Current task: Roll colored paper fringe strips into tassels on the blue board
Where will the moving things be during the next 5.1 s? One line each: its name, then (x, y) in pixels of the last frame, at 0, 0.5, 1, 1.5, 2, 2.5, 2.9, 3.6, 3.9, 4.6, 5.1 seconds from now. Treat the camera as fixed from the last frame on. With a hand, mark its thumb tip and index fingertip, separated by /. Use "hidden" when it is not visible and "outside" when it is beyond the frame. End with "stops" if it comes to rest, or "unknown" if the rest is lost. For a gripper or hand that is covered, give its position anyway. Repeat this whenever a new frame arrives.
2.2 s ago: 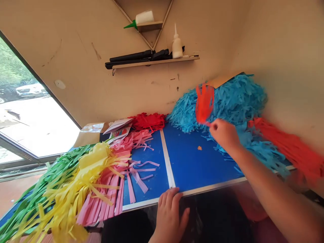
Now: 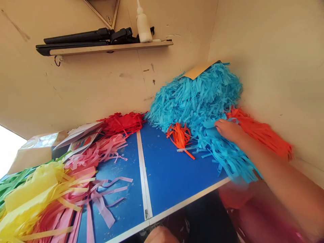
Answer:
light blue fringed paper sheet: (213, 126) (213, 126) (213, 126) (213, 126) (213, 126) (212, 130) (224, 118) (216, 107) (207, 94) (126, 214) (125, 215)
right hand: (216, 128)/(215, 129) (211, 141)/(216, 143) (219, 138)/(219, 137) (213, 135)/(213, 132) (212, 134)/(214, 136) (213, 128)/(212, 129) (229, 108)/(229, 108) unknown

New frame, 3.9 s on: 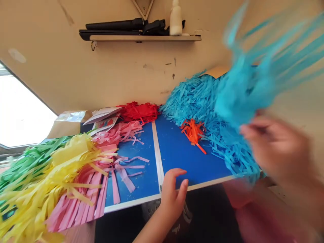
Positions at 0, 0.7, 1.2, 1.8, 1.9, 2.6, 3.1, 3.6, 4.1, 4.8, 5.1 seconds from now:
light blue fringed paper sheet: (246, 91) (156, 178) (154, 180) (163, 174) (160, 176) (152, 181) (158, 181) (159, 183) (155, 179) (157, 171) (156, 172)
left hand: (186, 182)/(188, 176) (153, 178)/(159, 169) (152, 176)/(152, 175) (123, 184)/(117, 184) (148, 183)/(149, 181) (155, 180)/(156, 178) (155, 182)/(151, 183) (156, 183)/(149, 184) (149, 191)/(146, 188) (156, 187)/(157, 182) (150, 181)/(154, 178)
right hand: (240, 132)/(234, 131) (164, 161)/(167, 158) (163, 174)/(165, 172) (175, 163)/(177, 164) (173, 166)/(174, 167) (163, 184)/(162, 180) (167, 172)/(168, 172) (169, 172)/(172, 170) (172, 169)/(175, 168) (173, 169)/(178, 168) (172, 172)/(176, 171)

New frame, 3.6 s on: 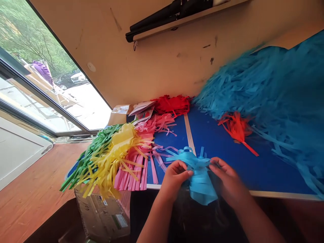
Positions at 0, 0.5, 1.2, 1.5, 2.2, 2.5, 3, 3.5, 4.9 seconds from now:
light blue fringed paper sheet: (198, 172) (196, 167) (197, 160) (196, 161) (197, 162) (197, 163) (193, 158) (191, 155) (194, 157)
left hand: (194, 171)/(185, 171) (188, 177)/(184, 174) (193, 175)/(193, 172) (187, 169)/(190, 166) (182, 166)/(183, 169) (188, 172)/(185, 169) (185, 174)/(188, 173) (185, 168)/(184, 170) (185, 164)/(186, 162)
right hand: (209, 164)/(210, 163) (212, 161)/(214, 161) (214, 162)/(218, 162) (212, 164)/(216, 165) unknown

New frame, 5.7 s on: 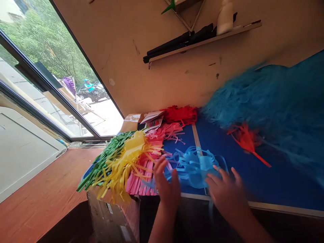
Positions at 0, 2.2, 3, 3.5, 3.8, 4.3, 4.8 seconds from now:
light blue fringed paper sheet: (198, 168) (202, 163) (200, 160) (191, 157) (198, 161) (209, 167) (207, 169)
left hand: (173, 170)/(170, 166) (204, 186)/(206, 181) (214, 193)/(205, 169) (216, 201)/(208, 171) (224, 209)/(213, 177) (206, 176)/(208, 168) (224, 206)/(225, 181)

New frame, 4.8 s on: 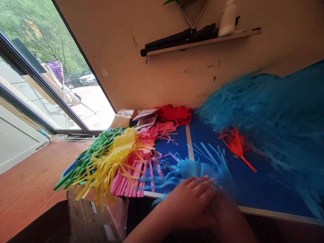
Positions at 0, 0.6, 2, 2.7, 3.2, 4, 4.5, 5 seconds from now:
light blue fringed paper sheet: (197, 173) (201, 179) (200, 186) (208, 190) (209, 188) (207, 183) stops
left hand: (210, 212)/(214, 186) (200, 194)/(196, 194) (198, 202)/(197, 194) (201, 191)/(199, 195) (199, 182)/(196, 184) (194, 173)/(192, 175) stops
right hand: (209, 205)/(202, 197) (211, 196)/(207, 192) (214, 208)/(199, 189) (221, 201)/(212, 193) (219, 180)/(223, 189) (219, 177)/(221, 184) (223, 174)/(223, 178) (222, 172)/(222, 177)

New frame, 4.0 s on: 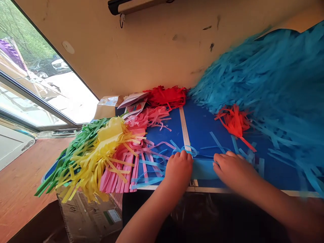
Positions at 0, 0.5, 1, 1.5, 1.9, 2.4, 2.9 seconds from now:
left hand: (189, 161)/(187, 162) (193, 160)/(188, 161) (191, 160)/(188, 161) (190, 160)/(188, 161) (188, 157)/(192, 154) (203, 206)/(191, 173) (225, 195)/(210, 162)
right hand: (216, 162)/(218, 168) (220, 158)/(220, 162) (219, 156)/(219, 161) (218, 155)/(217, 157) (218, 153)/(215, 147) stops

